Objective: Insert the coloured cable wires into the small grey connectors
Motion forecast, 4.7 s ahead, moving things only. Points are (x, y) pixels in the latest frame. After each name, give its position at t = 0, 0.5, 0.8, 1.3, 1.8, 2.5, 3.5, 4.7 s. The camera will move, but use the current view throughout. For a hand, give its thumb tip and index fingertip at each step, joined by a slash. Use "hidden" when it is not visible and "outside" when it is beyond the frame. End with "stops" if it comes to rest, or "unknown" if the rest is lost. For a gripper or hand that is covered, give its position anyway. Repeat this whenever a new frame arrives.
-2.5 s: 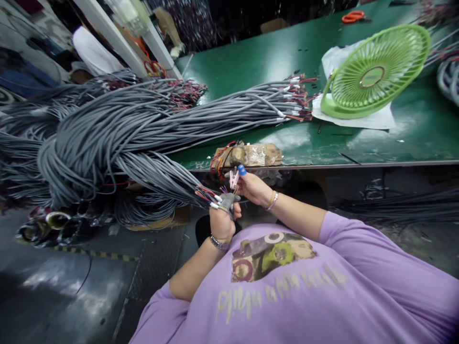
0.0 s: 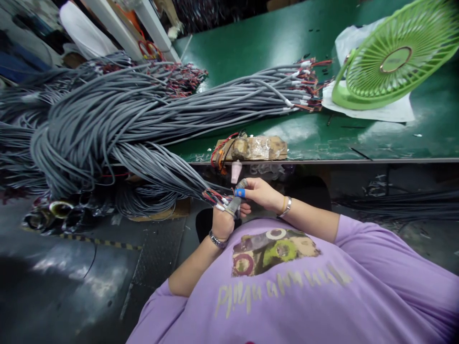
right hand: (234, 193)/(241, 194) (234, 193)/(241, 193) (234, 192)/(242, 192) (231, 193)/(240, 192) (236, 196)/(239, 193) (238, 196)/(236, 187) (241, 195)/(240, 185) (236, 158)/(231, 171)

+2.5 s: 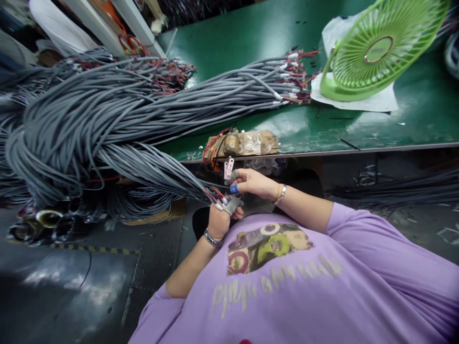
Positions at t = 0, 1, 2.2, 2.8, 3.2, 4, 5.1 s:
left hand: (237, 199)/(240, 210) (234, 200)/(236, 207) (228, 188)/(234, 195) (229, 193)/(234, 199) (228, 186)/(234, 192) (231, 191)/(235, 198) (228, 185)/(234, 192)
right hand: (232, 192)/(230, 184) (235, 191)/(233, 181) (227, 154)/(224, 168) (229, 159)/(225, 172) (232, 155)/(224, 169) stops

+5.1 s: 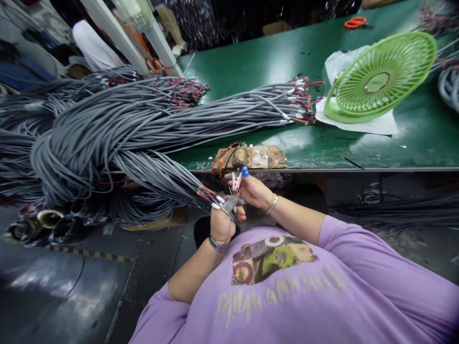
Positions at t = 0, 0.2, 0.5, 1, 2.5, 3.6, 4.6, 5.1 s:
right hand: (240, 166)/(233, 180) (239, 163)/(233, 178) (242, 164)/(233, 178) (239, 169)/(232, 180) (238, 166)/(232, 177) (238, 199)/(239, 199) (239, 166)/(232, 178) (249, 165)/(239, 181)

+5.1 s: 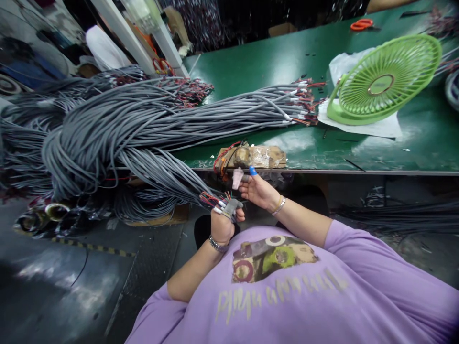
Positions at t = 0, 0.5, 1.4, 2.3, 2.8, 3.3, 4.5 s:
bundle of grey cables with coloured wire ends: (176, 177) (170, 182) (176, 193) (174, 182) stops
left hand: (236, 200)/(240, 205) (236, 200)/(241, 200) (245, 228)/(250, 219) unknown
right hand: (250, 165)/(239, 179) (253, 173)/(249, 181) (236, 227)/(237, 226) (237, 213)/(241, 210) (240, 206)/(244, 206) (241, 207)/(245, 207) (235, 206)/(240, 205)

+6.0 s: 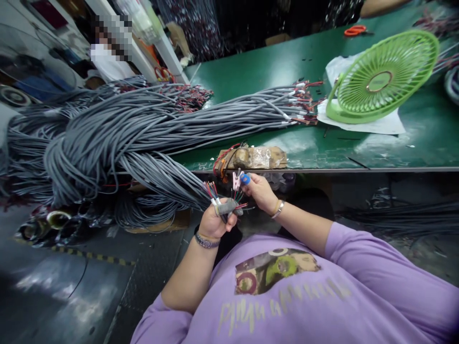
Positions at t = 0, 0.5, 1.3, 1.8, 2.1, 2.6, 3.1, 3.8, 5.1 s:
right hand: (241, 174)/(241, 185) (241, 164)/(234, 181) (239, 173)/(236, 183) (239, 167)/(231, 182) (238, 166)/(232, 180) (245, 164)/(231, 180) (239, 168)/(232, 179) stops

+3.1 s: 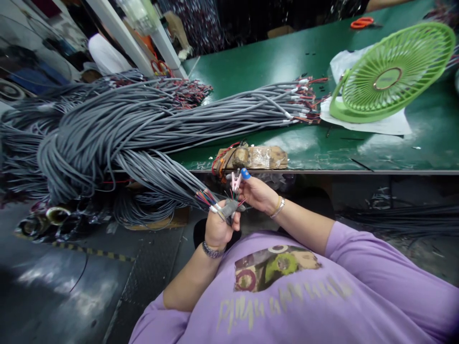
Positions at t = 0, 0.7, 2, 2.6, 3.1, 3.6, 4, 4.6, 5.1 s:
left hand: (235, 201)/(237, 210) (237, 204)/(239, 213) (231, 203)/(236, 209) (233, 200)/(238, 206) (235, 201)/(237, 210) (229, 202)/(232, 208) (234, 199)/(236, 207) (233, 208)/(236, 216) (250, 215)/(247, 225)
right hand: (239, 169)/(231, 179) (241, 167)/(231, 179) (239, 169)/(231, 178) (241, 169)/(236, 182) (242, 164)/(233, 180) (239, 172)/(231, 180) (239, 169)/(235, 182) (241, 186)/(239, 200) (238, 208)/(242, 209)

